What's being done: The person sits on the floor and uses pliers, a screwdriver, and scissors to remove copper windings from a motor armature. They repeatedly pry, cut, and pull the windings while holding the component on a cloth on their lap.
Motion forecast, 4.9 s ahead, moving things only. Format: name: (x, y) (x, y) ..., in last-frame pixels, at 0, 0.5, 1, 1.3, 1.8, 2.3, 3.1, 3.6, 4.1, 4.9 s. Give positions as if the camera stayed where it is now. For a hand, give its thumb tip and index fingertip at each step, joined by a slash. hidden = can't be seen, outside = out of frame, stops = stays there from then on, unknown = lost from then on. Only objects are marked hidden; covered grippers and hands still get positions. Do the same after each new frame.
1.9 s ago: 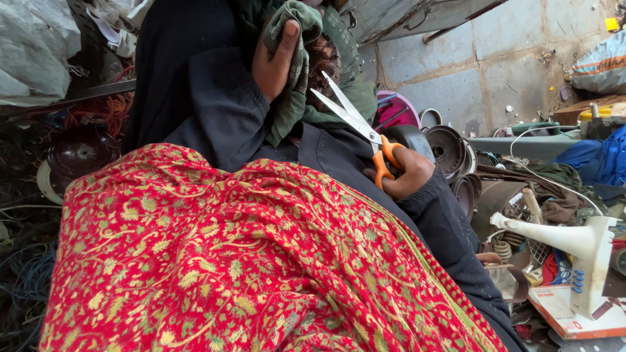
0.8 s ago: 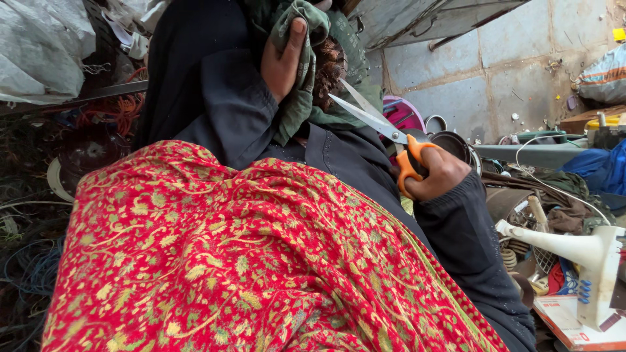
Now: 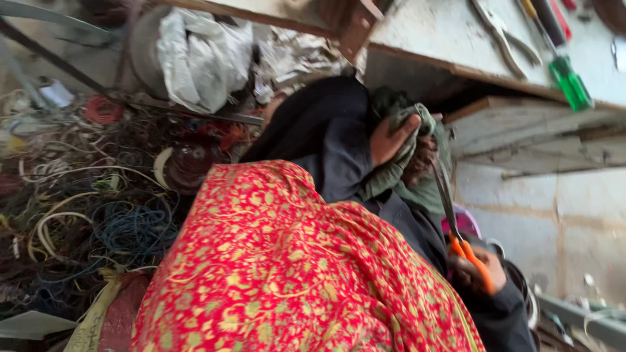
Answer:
orange-handled scissors: (454, 233) (507, 214) (600, 95) (590, 56) (611, 57) (611, 57) hidden hidden hidden hidden
motor armature with frayed copper windings: (421, 158) (408, 150) (423, 169) (425, 171) (427, 169) (424, 174) (427, 166) (433, 165) stops
green patterned cloth: (403, 152) (399, 144) (411, 166) (415, 166) (416, 162) (408, 161) (412, 152) (423, 151) (432, 154) (430, 152)
left hand: (389, 106)/(398, 106) (395, 112)/(403, 111) (417, 129)/(424, 137) (420, 128)/(429, 133) (421, 127)/(433, 133) (420, 134)/(434, 132) (419, 127)/(419, 129) (433, 129)/(439, 135) (450, 141)/(456, 137) (440, 134)/(445, 134)
right hand: (457, 262)/(446, 258) (504, 257)/(498, 237) (584, 106)/(614, 107) (590, 73)/(601, 71) (468, 188)/(472, 171) (433, 188)/(444, 164) (443, 176)/(447, 157) (440, 181)/(443, 159) (445, 169)/(447, 161) (446, 170)/(453, 156)

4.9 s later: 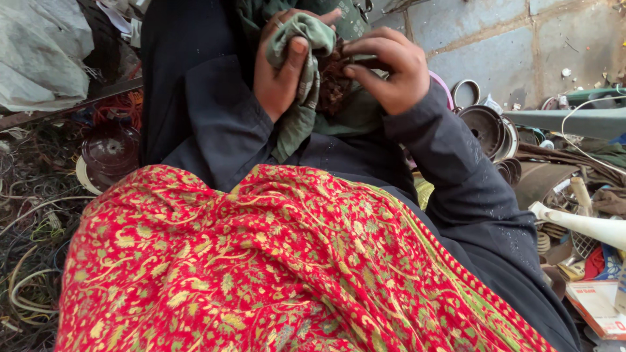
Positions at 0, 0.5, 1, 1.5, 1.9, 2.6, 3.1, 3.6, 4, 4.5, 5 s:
motor armature with frayed copper windings: (331, 78) (328, 69) (323, 70) (326, 60) (329, 68) (344, 69) (356, 71) (357, 76) (338, 62) (332, 62) (332, 64)
green patterned cloth: (308, 70) (306, 61) (295, 65) (296, 67) (292, 73) (288, 67) (317, 55) (338, 69) (271, 34) (240, 63) (266, 77)
left hand: (300, 43)/(320, 27) (283, 39)/(308, 22) (274, 34)/(305, 21) (285, 26)/(307, 26) (301, 30)/(320, 19) (328, 47)/(334, 10) (341, 62)/(344, 5) (288, 9)/outside outside outside (146, 18)/(111, 10)
right hand: (350, 72)/(348, 51) (334, 121)/(328, 91) (343, 111)/(336, 75) (324, 107)/(317, 91) (338, 106)/(332, 93) (338, 93)/(349, 83) (342, 96)/(353, 83) (353, 77)/(370, 71) (357, 72)/(372, 70) (357, 75)/(371, 71) (356, 78)/(368, 69)

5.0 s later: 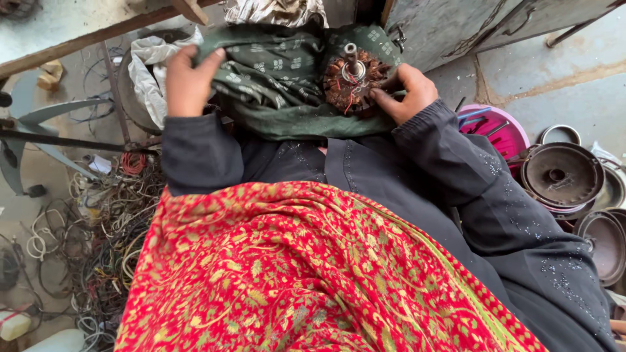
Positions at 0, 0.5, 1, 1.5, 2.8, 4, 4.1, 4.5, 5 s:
long green-handled screwdriver with yellow sleeve: hidden hidden hidden hidden hidden hidden hidden (475, 146) (435, 109)
motor armature with frayed copper windings: (354, 81) (350, 87) (350, 82) (347, 51) (360, 68) (360, 67) (359, 67) (351, 57) (345, 45)
green patterned cloth: (284, 83) (346, 74) (337, 73) (285, 51) (354, 82) stops
left hand: (217, 49)/(199, 47) (311, 64)/(310, 47) (314, 100)/(320, 73) (349, 89)/(342, 37) (355, 98)/(359, 76) (334, 71)/(351, 74) (332, 64)/(349, 69) (323, 48)/(339, 52) (320, 27)/(358, 39)
right hand: (375, 93)/(388, 85) (363, 97)/(380, 89) (361, 90)/(359, 82) (363, 95)/(347, 80) outside unknown

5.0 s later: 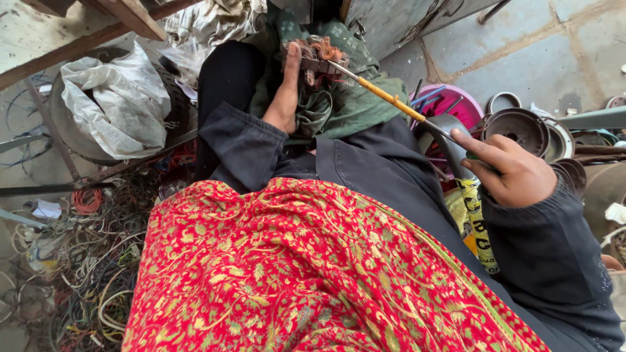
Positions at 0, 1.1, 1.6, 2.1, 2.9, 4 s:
long green-handled screwdriver with yellow sleeve: (413, 113) (366, 110) (468, 64) outside outside hidden
motor armature with frayed copper windings: (317, 61) (311, 65) (313, 65) (325, 75) (320, 77) (329, 74)
left hand: (290, 46)/(328, 52) (275, 56)/(309, 52) (288, 57)/(309, 53) (302, 73)/(320, 79) (313, 81)/(324, 76) (334, 94)/(322, 68)
right hand: (466, 168)/(457, 131) (401, 163)/(401, 135) (503, 129)/(506, 90) unknown

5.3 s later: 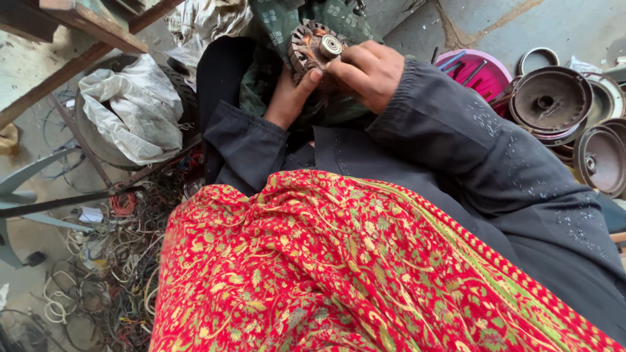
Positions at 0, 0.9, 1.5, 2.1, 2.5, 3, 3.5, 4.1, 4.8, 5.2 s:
motor armature with frayed copper windings: (316, 53) (323, 49) (327, 47) (320, 33) (323, 50) (302, 12) (319, 39) (309, 44) (326, 41) (310, 59)
green patterned cloth: (298, 29) (298, 29) (298, 29) (260, 64) (261, 73) (266, 82) (284, 82) (302, 78) (301, 106) (299, 106)
left hand: (316, 74)/(310, 45) (325, 73)/(316, 42) (313, 65)/(310, 29) (251, 46)/(274, 38) (282, 47)/(295, 43) (290, 81)/(284, 33) (293, 88)/(293, 41) (324, 89)/(305, 44) (310, 118)/(311, 86) (326, 106)/(323, 77)
right hand: (343, 85)/(328, 62) (344, 65)/(341, 52) (358, 48)/(351, 38) (349, 1)/(334, 0) (350, 44)/(332, 27) (350, 13)/(342, 9) (361, 30)/(358, 24) (357, 28)/(353, 22) (367, 27)/(364, 22) (350, 43)/(344, 37)

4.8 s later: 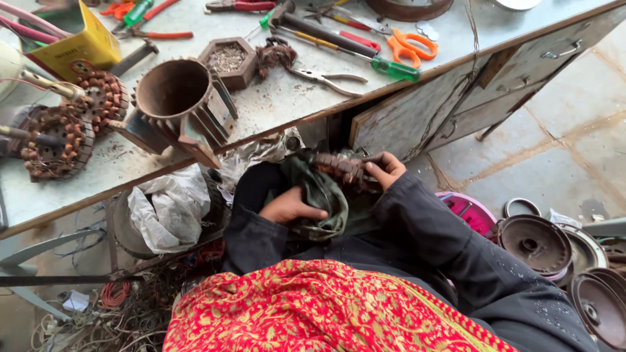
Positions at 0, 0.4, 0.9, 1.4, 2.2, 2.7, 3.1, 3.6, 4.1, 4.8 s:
bare metal pliers: (325, 79) (325, 79) (325, 79) (325, 79) (358, 72) (371, 187) (363, 189) (355, 190) (341, 182) (334, 162)
motor armature with frayed copper windings: (340, 168) (328, 177) (324, 177) (328, 171) (326, 166) (314, 164) (314, 168) (324, 177) (326, 175) (322, 172)
green patterned cloth: (323, 196) (321, 197) (317, 199) (341, 198) (332, 201) (318, 194) (319, 196) (315, 204) (314, 202) (315, 199)
left hand: (322, 216)/(325, 195) (335, 210)/(335, 191) (321, 214)/(327, 198) (333, 199)/(328, 174) (332, 196)/(331, 174) (319, 193)/(324, 177) (319, 198)/(325, 180) (323, 210)/(332, 189) (326, 209)/(335, 187) (330, 198)/(336, 179)
right hand: (369, 165)/(367, 162) (356, 172)/(353, 168) (355, 172)/(353, 168) (358, 124)/(355, 114) (384, 79)/(377, 71) (372, 193)/(371, 174) (361, 200)/(369, 179) (351, 200)/(359, 176) (344, 216)/(344, 176) (349, 181)/(337, 156)

